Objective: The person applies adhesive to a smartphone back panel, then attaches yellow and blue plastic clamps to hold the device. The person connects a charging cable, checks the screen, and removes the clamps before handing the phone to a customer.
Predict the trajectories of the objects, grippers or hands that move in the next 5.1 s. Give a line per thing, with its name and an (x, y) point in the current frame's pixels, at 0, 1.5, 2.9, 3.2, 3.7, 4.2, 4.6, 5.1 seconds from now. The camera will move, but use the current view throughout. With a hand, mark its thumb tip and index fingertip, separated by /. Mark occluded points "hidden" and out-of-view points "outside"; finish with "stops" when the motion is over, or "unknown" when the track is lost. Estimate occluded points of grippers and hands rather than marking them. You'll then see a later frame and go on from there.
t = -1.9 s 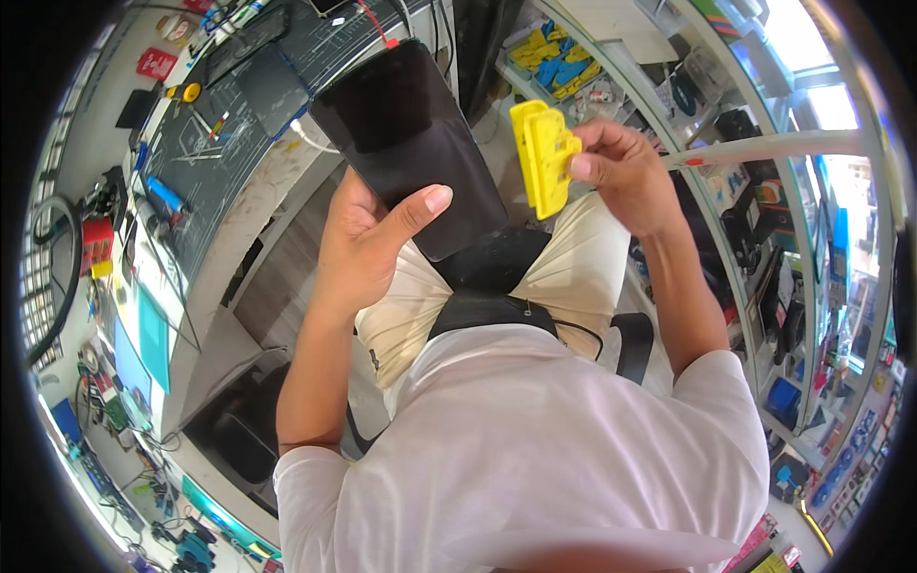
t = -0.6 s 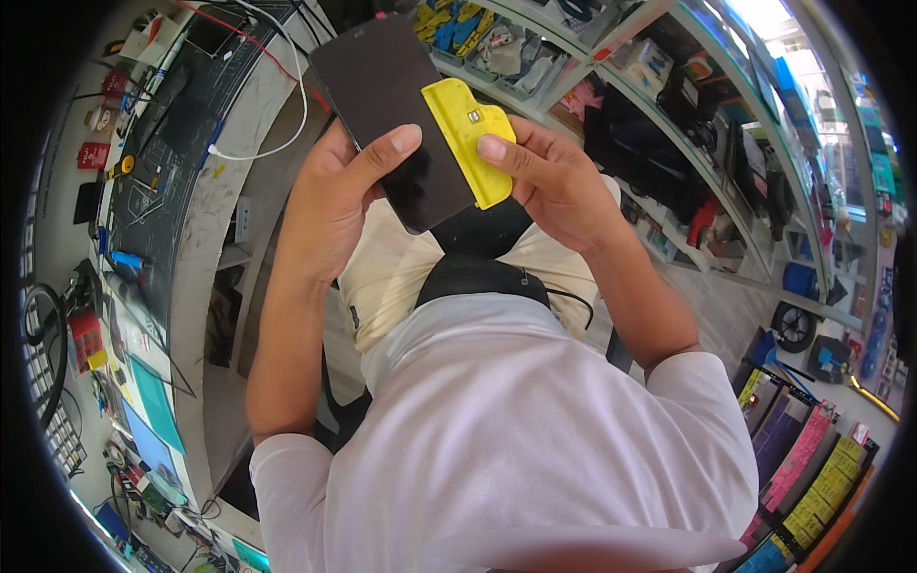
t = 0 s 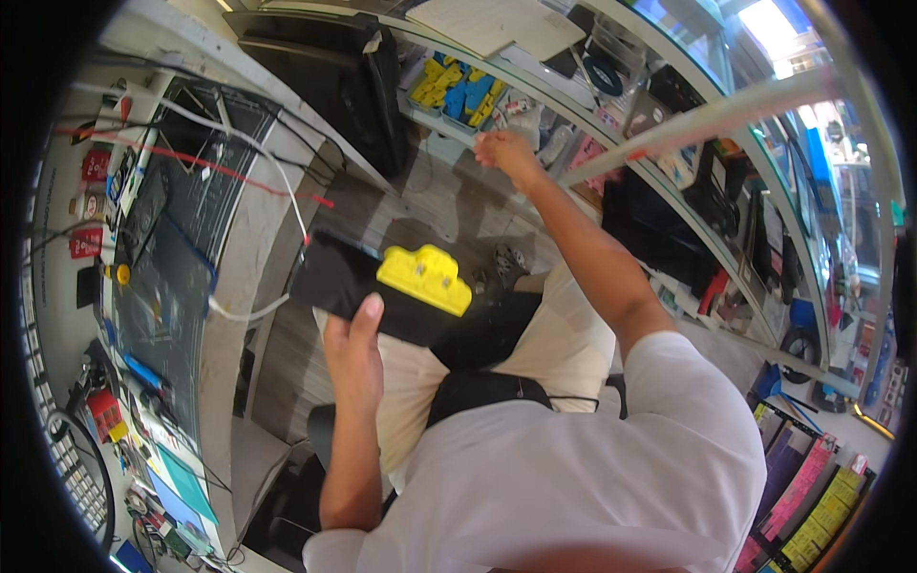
black smartphone: (372, 288) (327, 340) (444, 308) (430, 302) (420, 306) (406, 273) (386, 232) (404, 304)
yellow plastic clamp: (424, 278) (326, 258) (387, 295) (379, 285) (377, 285) (366, 264) (318, 214) (273, 316)
blue plastic clamp: hidden (424, 307) (491, 288) (473, 287) (455, 284) (442, 257) (382, 162) (378, 197)
blue plastic clamp: hidden hidden hidden hidden hidden hidden (481, 137) (530, 325)
left hand: (373, 305)/(362, 270) (309, 373)/(314, 341) (432, 358)/(414, 324) (427, 352)/(408, 313) (417, 327)/(408, 292) (410, 291)/(402, 261) (371, 225)/(363, 206) (376, 334)/(348, 251)
right hand: (480, 139)/(475, 138) (458, 325)/(455, 305) (507, 316)/(521, 290) (483, 314)/(490, 276) (475, 197)/(454, 200) (481, 96)/(473, 87) (490, 149)/(496, 128) (544, 349)/(561, 336)

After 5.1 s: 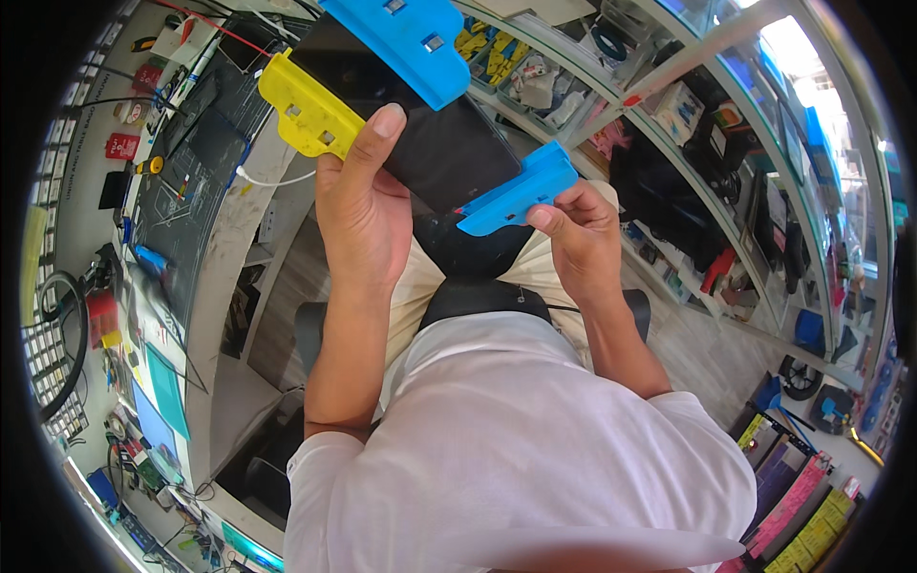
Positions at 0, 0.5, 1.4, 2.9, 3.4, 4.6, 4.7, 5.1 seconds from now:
black smartphone: (410, 119) (452, 128) (412, 117) (461, 142) (423, 104) (492, 165) (494, 161) (512, 154)
yellow plastic clamp: (308, 110) (330, 119) (314, 127) (411, 89) (363, 53) (507, 91) (509, 89) (506, 81)
blue plastic clamp: (405, 36) (478, 53) (451, 63) (472, 78) (446, 19) (566, 74) (567, 72) (577, 67)
blue plastic clamp: (519, 191) (540, 220) (526, 192) (481, 231) (449, 211) (443, 282) (437, 285) (456, 278)
left hand: (384, 121)/(375, 85) (428, 145)/(409, 90) (423, 127)/(412, 124) (432, 128)/(457, 114) (377, 91)/(411, 70) (449, 124)/(490, 144) (453, 125)/(496, 146) (446, 110)/(487, 130)
right hand: (531, 215)/(548, 205) (553, 255)/(574, 235) (565, 216)/(547, 202) (711, 40)/(718, 50) (748, 70)/(746, 58) (587, 265)/(590, 262) (586, 268)/(589, 267) (615, 276)/(623, 265)

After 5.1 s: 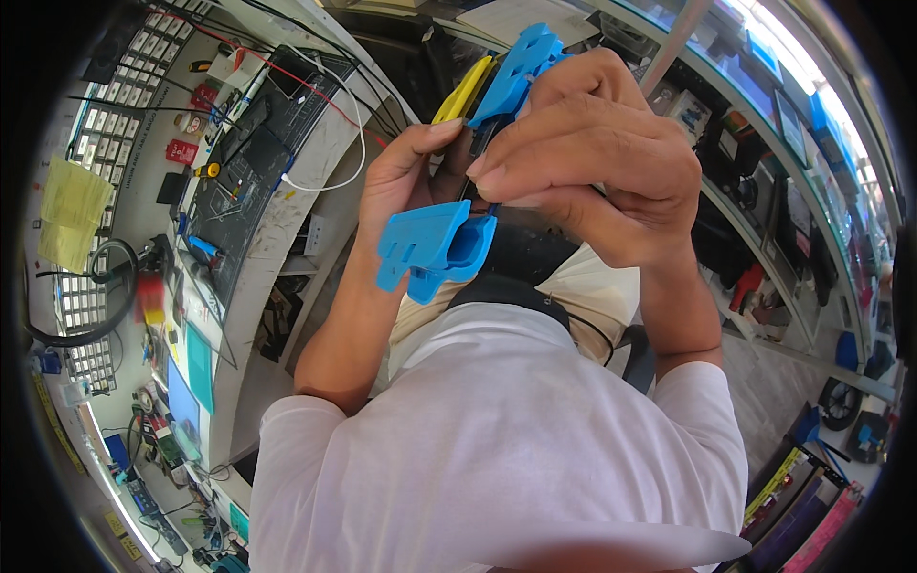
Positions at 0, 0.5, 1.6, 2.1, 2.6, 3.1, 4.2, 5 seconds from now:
black smartphone: (476, 148) (451, 147) (440, 158) (439, 139) (448, 137) (448, 130) (423, 117) (421, 121)
yellow plastic clamp: (464, 92) (423, 74) (445, 78) (432, 67) (443, 62) (443, 55) (348, 38) (317, 63)
blue plastic clamp: (519, 72) (509, 58) (507, 57) (497, 43) (518, 43) (521, 37) (502, 30) (490, 54)
blue plastic clamp: (434, 248) (440, 269) (403, 272) (394, 254) (401, 259) (407, 252) (447, 283) (446, 253)
small SIM card tray: hidden (560, 206) (434, 216) hidden hidden hidden hidden hidden
left hand: (424, 119)/(450, 129) (409, 111)/(453, 115) (396, 123)/(423, 124) (396, 106)/(441, 106) (394, 104)/(455, 93) (404, 100)/(454, 91) (372, 98)/(422, 62) (378, 99)/(385, 76)
right hand: (519, 210)/(503, 187) (588, 209)/(587, 196) (505, 211)/(474, 204) (516, 188)/(451, 209) (494, 214)/(467, 204) (507, 202)/(463, 205) (532, 216)/(517, 200) (522, 202)/(512, 202)

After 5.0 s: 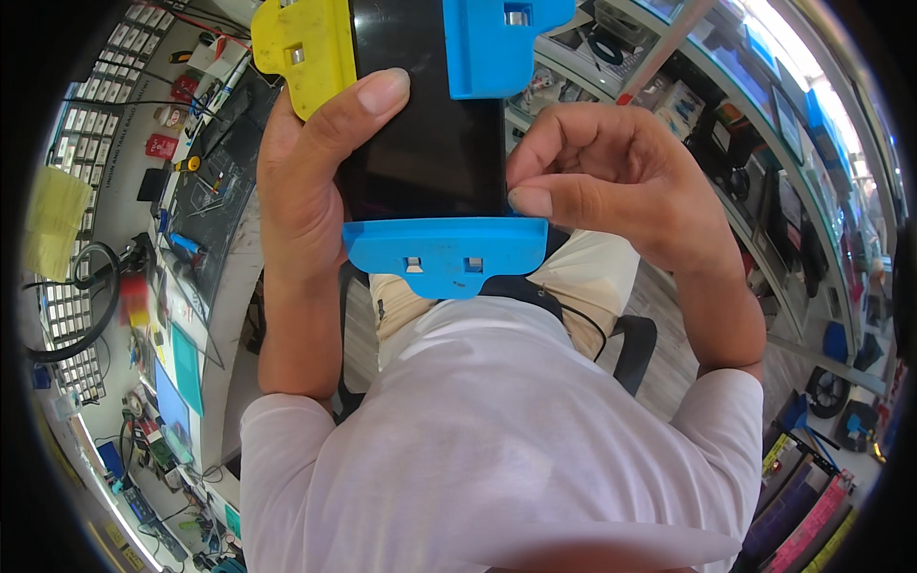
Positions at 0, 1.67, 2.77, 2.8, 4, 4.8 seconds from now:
black smartphone: (418, 107) (395, 97) (392, 106) (395, 106) (396, 101) (386, 100)
yellow plastic clamp: (304, 43) (287, 58) (284, 65) (286, 64) (292, 64) (281, 66)
blue plastic clamp: (497, 36) (449, 37) (450, 44) (453, 44) (449, 45) (442, 45)
blue plastic clamp: (446, 252) (424, 214) (421, 228) (424, 229) (423, 231) (414, 227)
left hand: (372, 82)/(378, 58) (359, 82)/(355, 63) (348, 89)/(349, 66) (348, 90)/(351, 67) (326, 91)/(350, 70) (311, 96)/(332, 72)
right hand: (532, 198)/(518, 196) (478, 160)/(483, 152) (487, 173)/(491, 163) (488, 173)/(493, 165) (483, 159)/(479, 159) (465, 165)/(473, 156)

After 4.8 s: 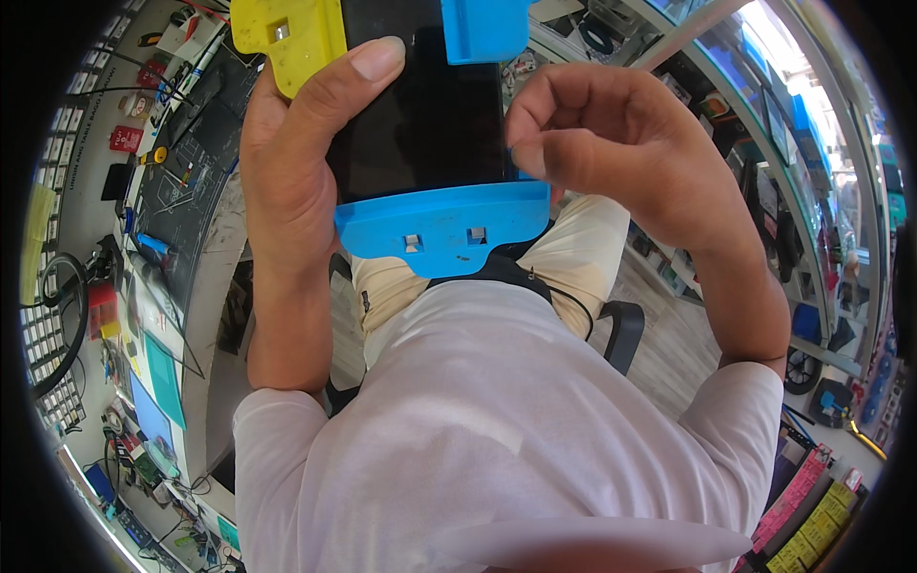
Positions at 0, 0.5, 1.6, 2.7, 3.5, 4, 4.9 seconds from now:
black smartphone: (414, 80) (411, 83) (408, 81) (403, 83) (331, 43) (282, 61) (330, 75)
yellow plastic clamp: (288, 30) (282, 34) (277, 34) (276, 36) (213, 101) (185, 188) (214, 90)
blue plastic clamp: (486, 26) (482, 29) (478, 27) (476, 27) outside outside outside
blue plastic clamp: (443, 226) (444, 228) (442, 222) (441, 228) (476, 158) (459, 153) (444, 175)
left hand: (327, 68)/(347, 43) (333, 68)/(343, 44) (327, 70)/(334, 48) (310, 82)/(328, 52) (364, 76)/(299, 68) (359, 115)/(257, 97) (292, 101)/(309, 56)
right hand: (517, 163)/(516, 151) (516, 156)/(516, 153) (535, 154)/(523, 150) (527, 165)/(515, 151) (533, 89)/(534, 66) (511, 64)/(532, 47) (523, 59)/(496, 75)

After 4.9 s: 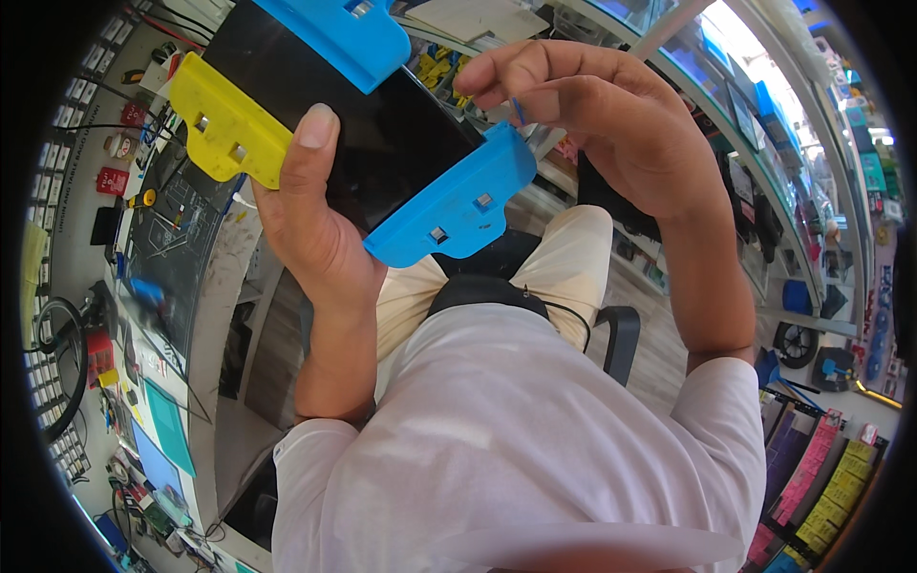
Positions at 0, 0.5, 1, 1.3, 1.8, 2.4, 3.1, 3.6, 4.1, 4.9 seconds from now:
black smartphone: (341, 112) (286, 148) (253, 196) (235, 227) (181, 330) (268, 255) (839, 90) hidden (864, 189) (851, 197)
yellow plastic clamp: (226, 125) (202, 169) (174, 217) (157, 256) (137, 373) (216, 263) hidden hidden (863, 162) (845, 168)
blue plastic clamp: (340, 32) (283, 68) (253, 129) (226, 165) (155, 282) (258, 203) hidden hidden (878, 194) (858, 191)
blue plastic clamp: (456, 203) (404, 233) (349, 268) (330, 294) (270, 361) (337, 298) (806, 154) hidden (859, 204) (851, 219)
left hand: (309, 137)/(316, 92) (265, 181)/(278, 139) (221, 231)/(238, 193) (199, 269)/(213, 238) (173, 354)/(172, 325) (269, 265)/(262, 233) (414, 163)/(418, 177) (456, 159)/(446, 202) (430, 185)/(422, 215) (491, 176)/(513, 181)
right hand: (526, 94)/(498, 108) (510, 72)/(488, 83) (390, 200)/(376, 202) (328, 238)/(319, 233) (219, 298)/(221, 289) (310, 270)/(318, 253) (852, 146)/(838, 125) unknown

